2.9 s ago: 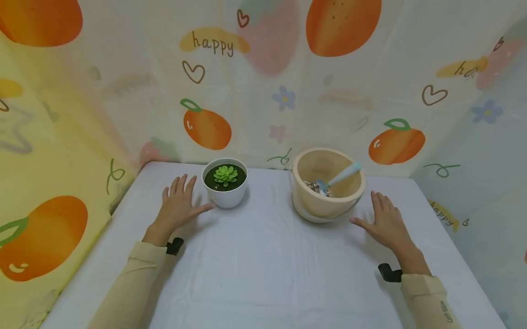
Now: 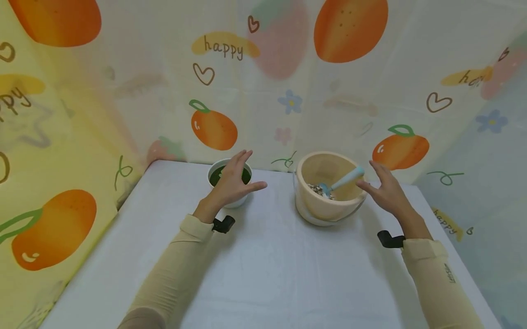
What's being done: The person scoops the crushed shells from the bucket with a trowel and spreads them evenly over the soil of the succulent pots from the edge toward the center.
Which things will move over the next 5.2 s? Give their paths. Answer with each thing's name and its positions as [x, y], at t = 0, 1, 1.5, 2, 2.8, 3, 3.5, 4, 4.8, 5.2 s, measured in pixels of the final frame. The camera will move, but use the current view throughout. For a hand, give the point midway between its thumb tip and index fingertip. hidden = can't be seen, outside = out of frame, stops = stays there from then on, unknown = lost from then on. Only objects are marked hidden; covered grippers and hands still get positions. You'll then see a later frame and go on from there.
light blue trowel: [339, 183] [339, 183] [339, 183] [339, 182] [330, 176] [327, 176] [333, 179] [327, 172] [322, 172] [326, 178]
left hand: [254, 165] [282, 173] [292, 176] [299, 177] [302, 174] stops
right hand: [358, 171] [352, 169] [351, 170] [353, 170] [325, 169] [326, 167] [327, 173] [322, 163] [317, 163] [319, 168]

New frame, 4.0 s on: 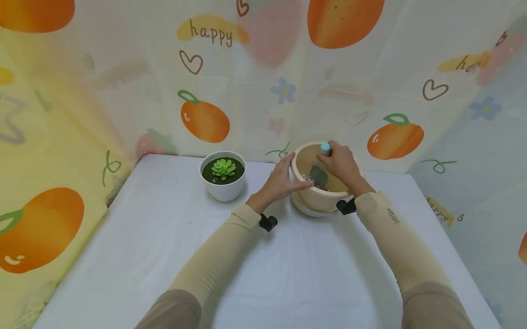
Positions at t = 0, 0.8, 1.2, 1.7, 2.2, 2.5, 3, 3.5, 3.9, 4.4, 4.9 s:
light blue trowel: [322, 164] [317, 165] [321, 170] [322, 169] [321, 170] [323, 170] [327, 168] [330, 166] [333, 163] [340, 161] [345, 161]
right hand: [317, 155] [312, 155] [314, 160] [316, 156] [315, 162] [318, 160] [328, 154] [335, 150] [343, 147] [353, 146] [362, 146]

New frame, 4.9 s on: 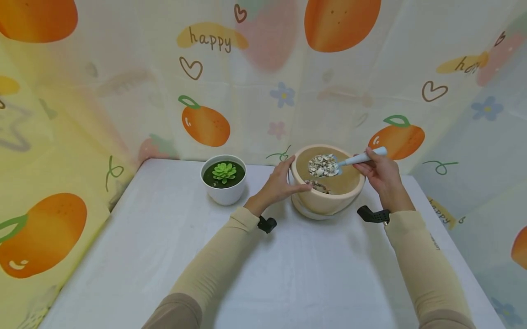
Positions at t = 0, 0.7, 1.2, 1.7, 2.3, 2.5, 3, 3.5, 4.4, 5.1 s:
light blue trowel: [345, 163] [347, 162] [348, 162] [347, 162] [346, 158] [345, 157] [336, 153] [323, 152] [305, 152] [292, 154]
left hand: [297, 171] [295, 171] [295, 172] [294, 172] [291, 170] [289, 168] [284, 166] [274, 162] [257, 160] [244, 161]
right hand: [362, 148] [363, 148] [364, 148] [364, 148] [365, 145] [363, 143] [354, 140] [342, 139] [324, 139] [309, 141]

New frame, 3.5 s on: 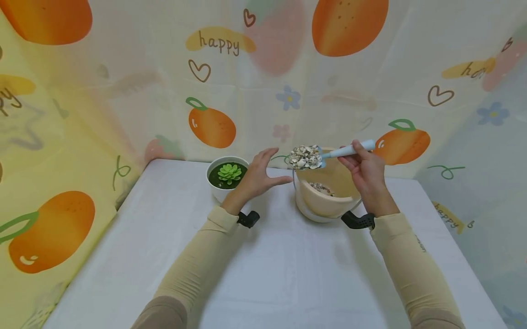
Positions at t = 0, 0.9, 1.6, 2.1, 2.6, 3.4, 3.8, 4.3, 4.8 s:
light blue trowel: [329, 154] [311, 154] [298, 156] [286, 158] [277, 159] [265, 158] [259, 159] [255, 162] [251, 163]
left hand: [280, 163] [263, 161] [249, 162] [238, 164] [228, 165] [221, 170] [217, 171] unknown
right hand: [347, 142] [330, 142] [315, 143] [303, 146] [293, 146] [282, 145] [276, 146] [270, 148] [266, 149]

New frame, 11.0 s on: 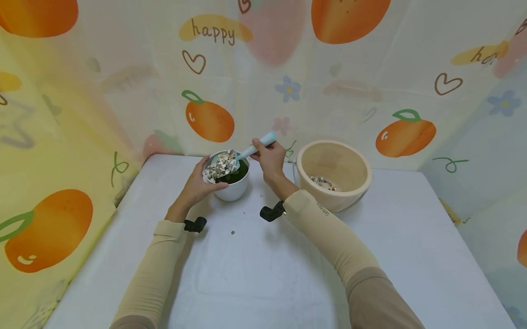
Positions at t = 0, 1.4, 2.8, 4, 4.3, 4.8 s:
light blue trowel: [240, 157] [234, 157] [233, 156] [232, 154] stops
right hand: [250, 140] [240, 142] [237, 144] [236, 140] stops

